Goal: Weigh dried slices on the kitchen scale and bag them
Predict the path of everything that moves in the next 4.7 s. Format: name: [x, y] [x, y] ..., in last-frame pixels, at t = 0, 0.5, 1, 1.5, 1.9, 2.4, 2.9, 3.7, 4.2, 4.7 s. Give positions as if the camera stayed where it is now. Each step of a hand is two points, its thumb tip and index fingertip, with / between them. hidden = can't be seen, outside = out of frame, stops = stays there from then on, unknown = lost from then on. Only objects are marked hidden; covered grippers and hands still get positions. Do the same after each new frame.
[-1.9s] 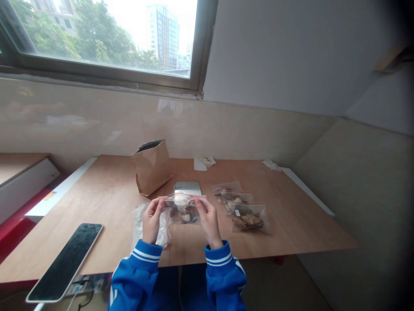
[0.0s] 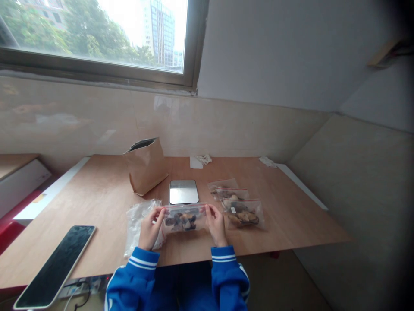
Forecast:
left hand: [165, 211]/[167, 211] [166, 211]/[167, 211] [168, 212]/[169, 210] [170, 213]/[171, 213] [171, 213]/[171, 213] [175, 217]/[176, 216] [176, 218]/[178, 217] [181, 219]/[182, 218] stops
right hand: [207, 206]/[202, 208] [201, 208]/[200, 208] [203, 208]/[201, 207] [198, 210]/[196, 210] [199, 211]/[197, 209] [195, 213]/[193, 212] [196, 214]/[192, 214] [192, 213]/[190, 213] [187, 216]/[186, 217] [186, 215]/[186, 217]

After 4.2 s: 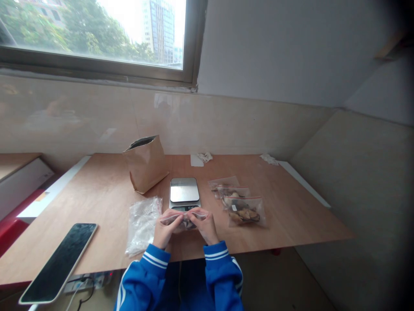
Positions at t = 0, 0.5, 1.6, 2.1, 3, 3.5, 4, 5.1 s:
clear zip bag of dried slices: [185, 221] [185, 220] [199, 227] [216, 187] [212, 187] stops
kraft paper pouch with red label: [146, 164] [146, 164] [146, 164] [146, 164] [158, 184] [163, 192] [158, 191] [156, 175]
left hand: [183, 217]/[184, 215] [184, 215]/[183, 214] [179, 209]/[194, 216] [137, 196]/[123, 186] [143, 191]/[145, 183] [143, 191]/[146, 183] [143, 191]/[145, 182] [140, 193]/[142, 186]
right hand: [188, 214]/[187, 215] [187, 213]/[187, 215] [222, 204]/[210, 211] [228, 170]/[230, 173] [166, 197]/[159, 196] unknown

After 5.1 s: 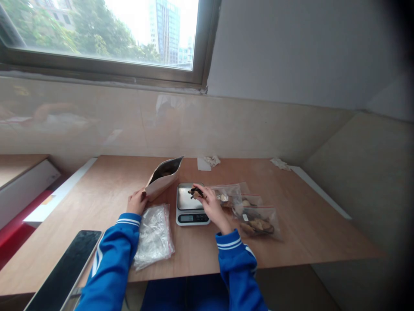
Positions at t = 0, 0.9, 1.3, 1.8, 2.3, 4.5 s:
handful of dried slices: [196, 194] [192, 196] [193, 196] [185, 198] stops
right hand: [200, 197]/[195, 185] [196, 201]/[196, 186] [202, 202]/[202, 187] [204, 189]/[200, 183] [181, 179]/[178, 180] [165, 189]/[158, 185]

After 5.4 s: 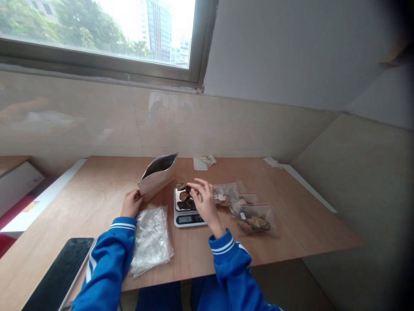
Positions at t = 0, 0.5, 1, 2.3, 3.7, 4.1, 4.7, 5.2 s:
kraft paper pouch with red label: [158, 178] [161, 182] [163, 189] [150, 168] stops
tan dried slice: [181, 187] [181, 187] [181, 187] [181, 187] [181, 187] [181, 187] [181, 185] [231, 224]
left hand: [146, 194]/[145, 195] [142, 197]/[144, 189] [142, 196]/[144, 188] [155, 218]/[155, 210] [165, 232]/[166, 218] stops
right hand: [193, 191]/[187, 186] [175, 180]/[167, 185] unknown

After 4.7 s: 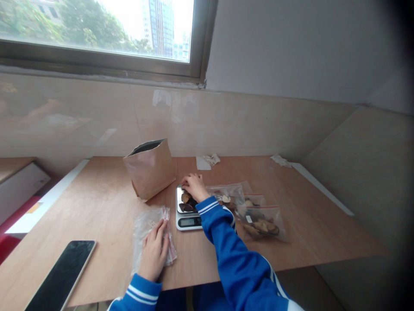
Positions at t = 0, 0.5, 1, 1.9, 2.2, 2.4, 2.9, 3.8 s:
dark dried slice: [223, 230] [223, 230] [223, 230] [223, 230] [227, 235] [210, 209] hidden hidden
tan dried slice: [184, 186] [236, 228] hidden hidden [234, 224] stops
left hand: [167, 237]/[169, 221] [167, 235]/[168, 221] [167, 235]/[168, 221] [167, 235]/[169, 221] [167, 235]/[169, 221] [167, 235]/[169, 221] [166, 235]/[168, 221] [151, 200]/[124, 187]
right hand: [185, 184]/[183, 184] [231, 224]/[227, 221] [210, 207]/[206, 199] [223, 215]/[216, 211] [224, 233]/[218, 227] [211, 211]/[207, 204] [209, 199]/[204, 192] [232, 241]/[222, 238]

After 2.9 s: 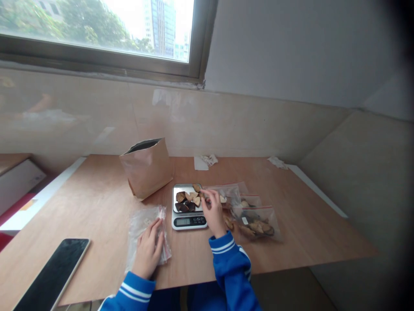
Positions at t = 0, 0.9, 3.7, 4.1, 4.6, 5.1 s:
kraft paper pouch with red label: [147, 168] [147, 168] hidden [152, 187] stops
left hand: [162, 234]/[164, 221] [147, 199]/[121, 185] unknown
right hand: [205, 200]/[201, 192] [227, 241]/[218, 238] [211, 212]/[211, 202] [220, 217]/[221, 206] [195, 186]/[190, 180] [204, 190]/[198, 186]

